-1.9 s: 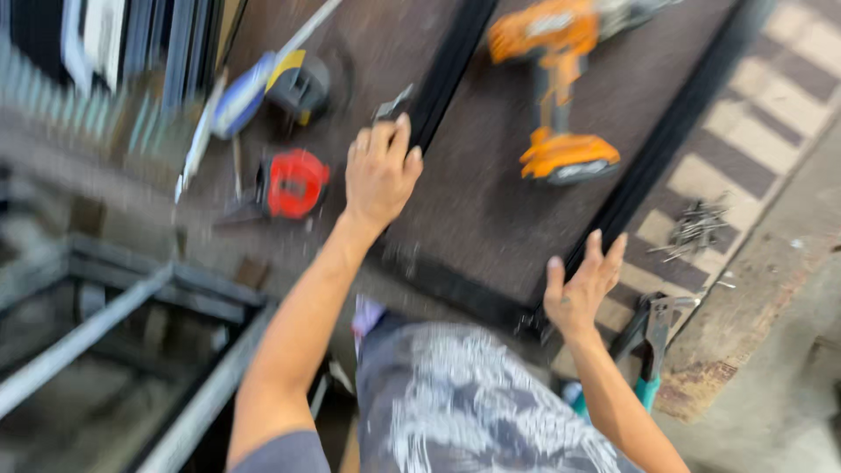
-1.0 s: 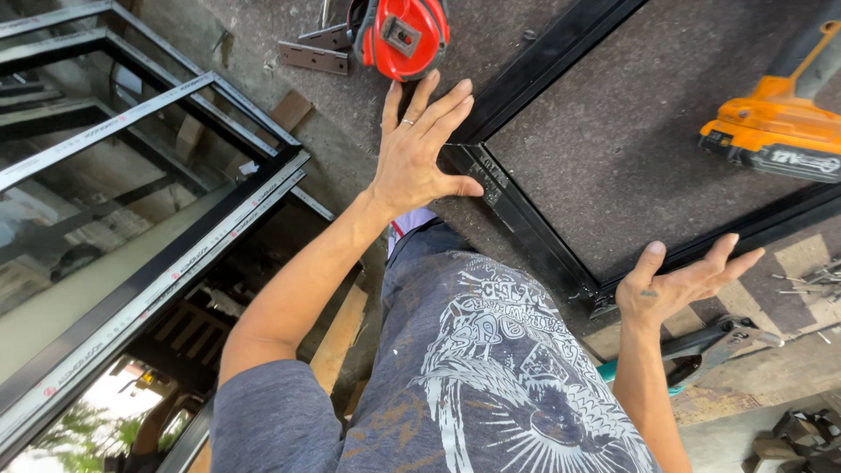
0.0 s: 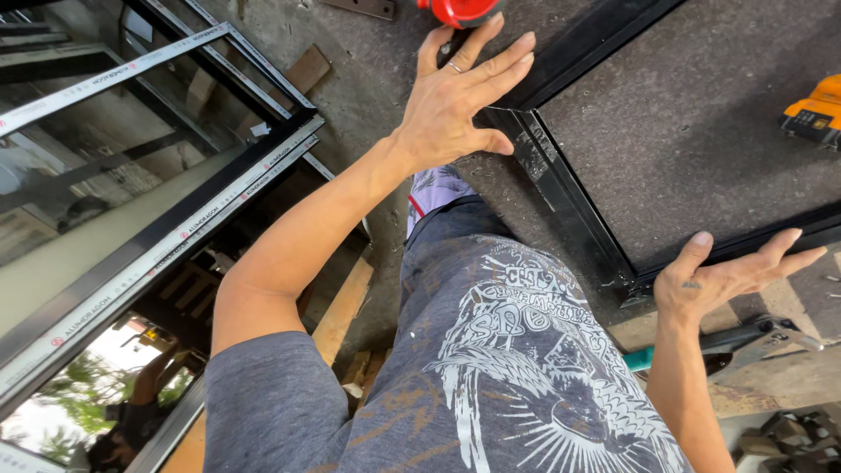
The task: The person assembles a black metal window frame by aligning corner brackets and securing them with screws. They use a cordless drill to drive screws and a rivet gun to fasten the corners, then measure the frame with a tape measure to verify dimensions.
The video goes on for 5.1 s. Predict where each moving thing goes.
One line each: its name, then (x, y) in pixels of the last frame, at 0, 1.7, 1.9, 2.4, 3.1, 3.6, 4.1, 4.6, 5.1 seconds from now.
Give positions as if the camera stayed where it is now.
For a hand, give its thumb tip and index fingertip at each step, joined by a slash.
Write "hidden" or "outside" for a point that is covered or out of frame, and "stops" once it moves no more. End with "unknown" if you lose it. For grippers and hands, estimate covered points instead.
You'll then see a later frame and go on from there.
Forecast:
orange cordless drill: (817, 113) outside (755, 315) (429, 204) (414, 181) (404, 201) (397, 200) (386, 206) (392, 212)
left hand: (513, 157)/(523, 61) (538, 185)/(534, 78) (532, 191)/(529, 87) (535, 191)/(535, 89) (541, 196)/(543, 96) (540, 197)/(547, 98) (547, 202)/(553, 100) (551, 202)/(554, 100) (556, 202)/(557, 99)
right hand: (697, 246)/(788, 238) outside outside (637, 280)/(659, 253) (627, 277)/(650, 240) (621, 282)/(645, 245) (615, 272)/(634, 237) (603, 266)/(628, 231) (601, 272)/(630, 233)

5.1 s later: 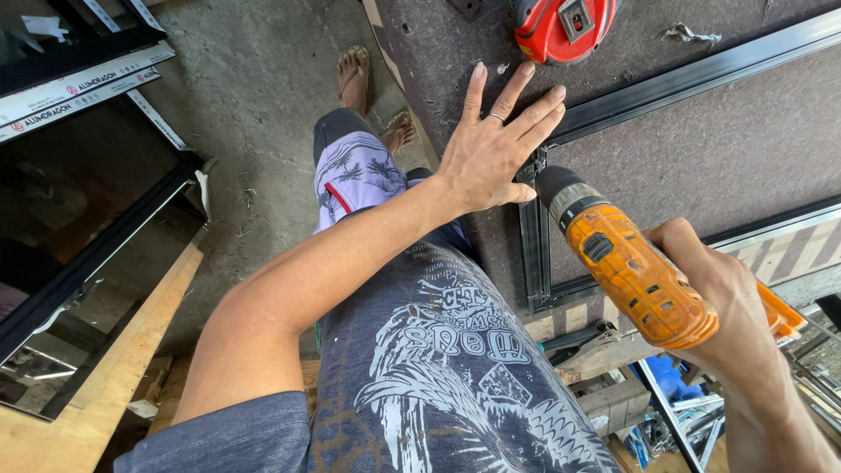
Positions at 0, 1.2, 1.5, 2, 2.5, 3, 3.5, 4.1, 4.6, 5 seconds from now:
orange cordless drill: (633, 265) (634, 259) (634, 259) (694, 302) (705, 130) (695, 66) outside outside outside outside
left hand: (527, 204)/(562, 109) (526, 202)/(565, 105) (523, 200)/(563, 104) (520, 196)/(561, 99) (499, 169)/(522, 62) (510, 156)/(518, 39) (517, 137)/(528, 6) (514, 124)/outside (505, 133)/(513, 12) (516, 131)/(533, 7)
right hand: (615, 289)/(647, 259) (614, 283)/(641, 252) (614, 278)/(642, 253) (664, 310)/(692, 285) (666, 168)/(749, 132) (689, 90)/(788, 40) outside outside unknown

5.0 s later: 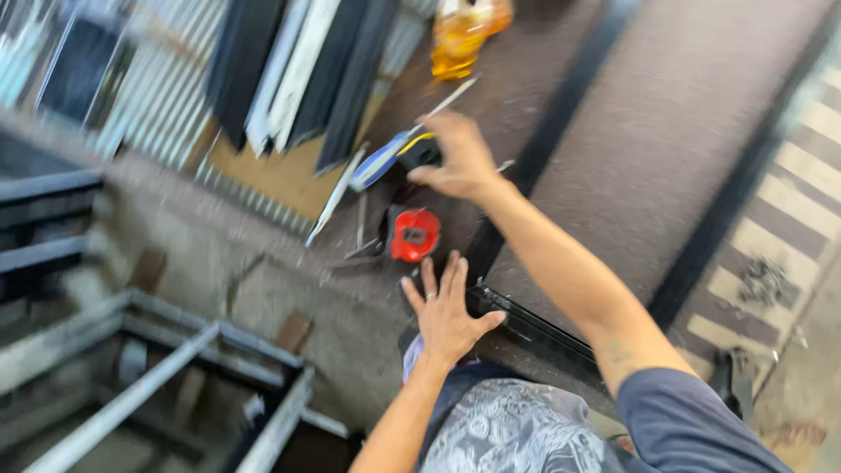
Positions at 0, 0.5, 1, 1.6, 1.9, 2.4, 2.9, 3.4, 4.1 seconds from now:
yellow and black tape measure: (420, 150) (520, 238) (559, 437) outside outside outside outside (546, 421) (561, 396)
left hand: (505, 317)/(459, 261) (513, 306)/(468, 246) (541, 412)/(535, 396) outside/(554, 460) outside (794, 248)/(786, 243) (656, 188)/(644, 200) (565, 262)/(574, 230) (501, 311)/(521, 274)
right hand: (422, 180)/(428, 126) (548, 234)/(519, 212) (566, 461)/(574, 404) outside outside outside (543, 435)/(551, 414) (548, 409)/(551, 394) (566, 387)/(567, 373)

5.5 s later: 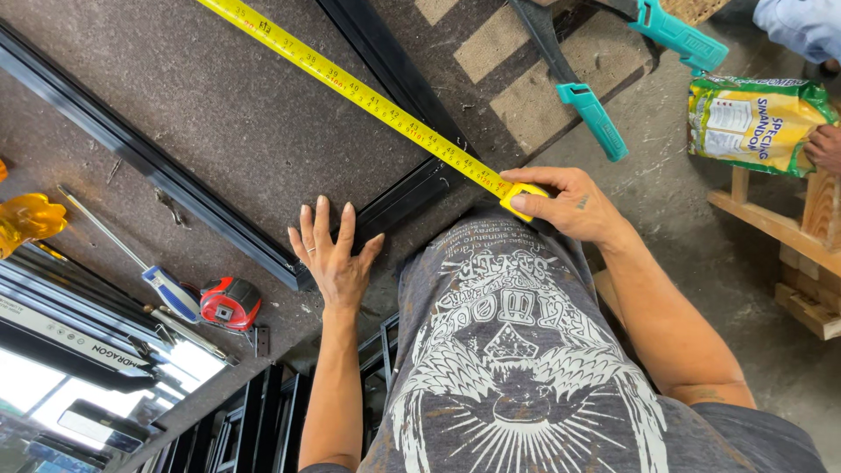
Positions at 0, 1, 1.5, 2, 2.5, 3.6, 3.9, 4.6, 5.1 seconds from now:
yellow and black tape measure: (526, 201) (526, 203) (530, 206) (525, 206) (515, 206) (470, 244) (349, 317) (320, 338) (319, 335)
left hand: (381, 236)/(350, 204) (383, 239)/(350, 207) (383, 241)/(351, 209) (380, 243)/(348, 211) (378, 240)/(346, 208) (375, 286)/(340, 249) (356, 330)/(346, 292) (304, 344)/(313, 320) (312, 337)/(312, 313)
right hand: (516, 204)/(505, 181) (520, 204)/(507, 183) (522, 206)/(508, 185) (518, 206)/(505, 186) (509, 206)/(498, 182) (458, 231)/(453, 213) (365, 316)/(355, 295) (225, 178)/(227, 173) (226, 177)/(228, 174)

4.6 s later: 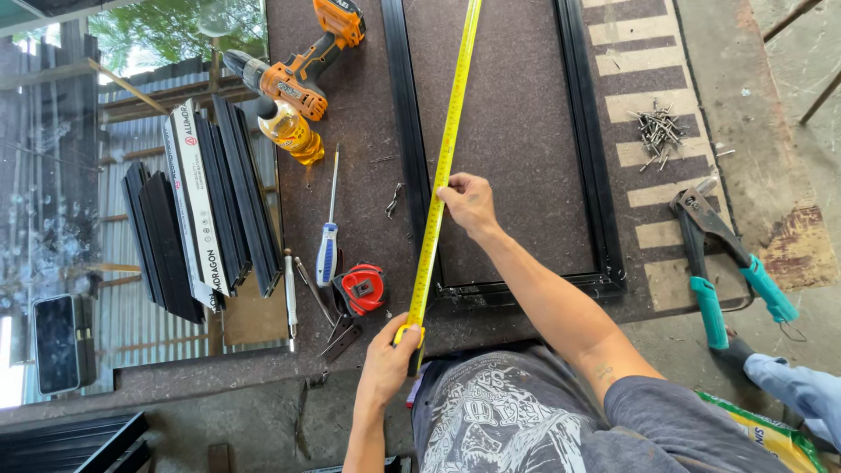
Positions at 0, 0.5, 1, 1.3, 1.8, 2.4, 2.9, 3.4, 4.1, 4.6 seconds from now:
left hand: (417, 328)/(420, 319) (419, 330)/(413, 317) (420, 327)/(410, 314) (420, 329)/(408, 315) (419, 326)/(406, 312) (414, 325)/(395, 312) stops
right hand: (439, 190)/(438, 189) (441, 190)/(438, 190) (438, 189)/(435, 191) (438, 190)/(435, 192) (432, 195)/(429, 194) (463, 306)/(449, 273) stops

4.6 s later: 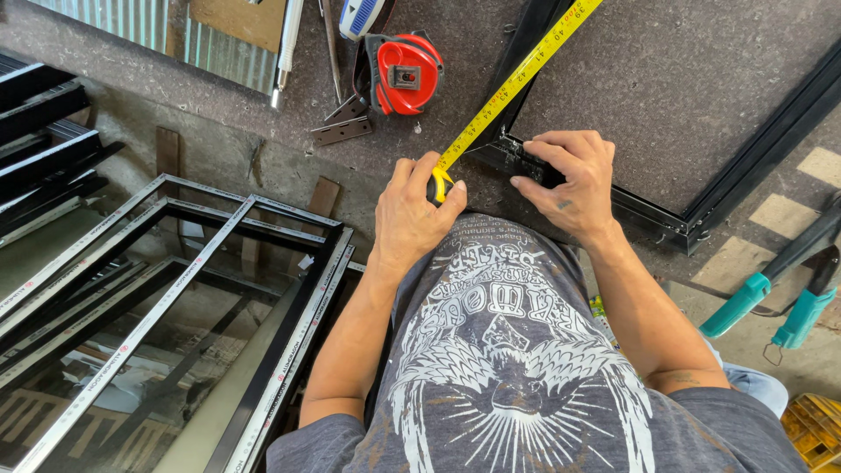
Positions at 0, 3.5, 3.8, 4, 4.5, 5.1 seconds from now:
yellow and black tape measure: (439, 185) (638, 153) stops
black metal window frame: (664, 102) (649, 95) (657, 75) (692, 43) (680, 92) (673, 108)
right hand: (519, 184)/(528, 150) (705, 166)/(752, 150) (688, 181)/(737, 165) (691, 187)/(740, 172) (688, 209)/(744, 192) (566, 211)/(590, 185)

